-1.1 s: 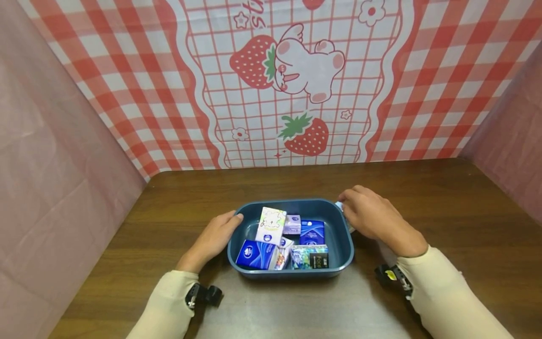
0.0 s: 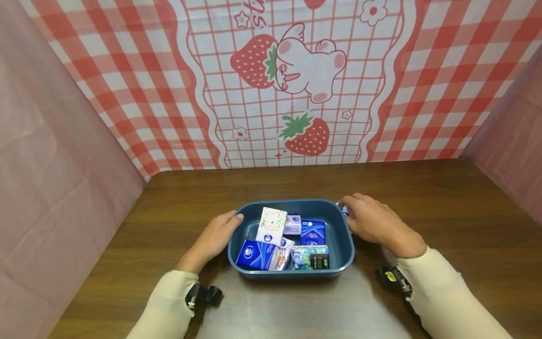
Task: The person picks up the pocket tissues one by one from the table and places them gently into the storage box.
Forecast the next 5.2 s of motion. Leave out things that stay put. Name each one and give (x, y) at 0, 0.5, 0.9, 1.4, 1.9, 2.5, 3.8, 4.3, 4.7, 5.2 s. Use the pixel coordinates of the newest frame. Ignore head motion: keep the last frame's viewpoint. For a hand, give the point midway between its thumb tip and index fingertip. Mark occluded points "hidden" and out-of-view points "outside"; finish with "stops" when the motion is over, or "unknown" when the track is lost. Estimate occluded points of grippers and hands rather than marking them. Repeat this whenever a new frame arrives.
light blue pocket tissue pack: (346, 211) (346, 211) (347, 211) (348, 210) (349, 209) (349, 207) (351, 205) stops
right hand: (344, 213) (345, 212) (344, 212) (347, 212) (346, 210) (348, 208) (350, 204) stops

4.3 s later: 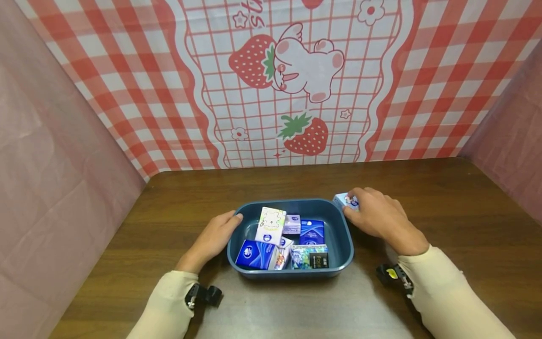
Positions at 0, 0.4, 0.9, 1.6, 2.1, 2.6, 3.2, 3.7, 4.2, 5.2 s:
light blue pocket tissue pack: (350, 202) (351, 201) (351, 201) (350, 197) (347, 194) (341, 195) (334, 199) (327, 204) (317, 214) (310, 220)
right hand: (350, 202) (351, 200) (351, 201) (352, 196) (348, 194) (342, 193) (334, 197) (328, 202) (318, 214) (310, 223)

